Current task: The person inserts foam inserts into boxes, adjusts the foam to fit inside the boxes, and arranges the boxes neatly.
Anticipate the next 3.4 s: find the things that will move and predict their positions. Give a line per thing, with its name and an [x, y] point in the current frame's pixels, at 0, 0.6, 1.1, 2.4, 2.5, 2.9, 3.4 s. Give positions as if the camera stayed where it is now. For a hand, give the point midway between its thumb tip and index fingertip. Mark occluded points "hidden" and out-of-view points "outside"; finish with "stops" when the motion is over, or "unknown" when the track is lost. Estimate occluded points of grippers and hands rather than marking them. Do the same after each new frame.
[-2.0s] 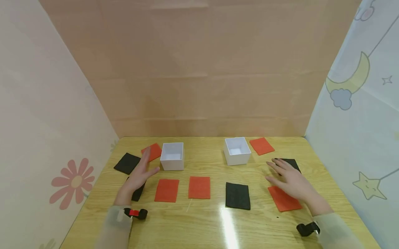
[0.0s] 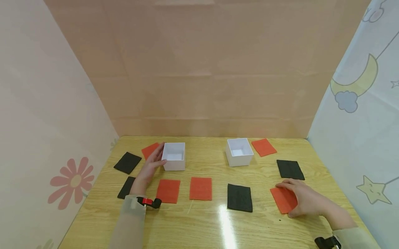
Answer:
red square foam insert: [285, 200] [282, 194] [275, 184] [243, 173] [241, 173] [230, 172] [214, 168]
right hand: [286, 205] [283, 196] [277, 187] [245, 175] [243, 175] [231, 174] [216, 171]

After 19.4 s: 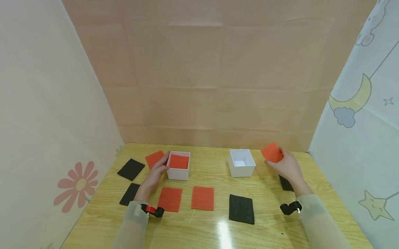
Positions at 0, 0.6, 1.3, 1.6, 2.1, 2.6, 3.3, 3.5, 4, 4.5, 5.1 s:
red square foam insert: [272, 153] [267, 152] [260, 152] [250, 153] [232, 156] [211, 162] [195, 161] [192, 160] [185, 155] [178, 153] [177, 157]
right hand: [278, 155] [272, 155] [265, 155] [256, 156] [236, 159] [215, 165] [199, 165] [196, 163] [188, 157] [181, 155] [180, 158]

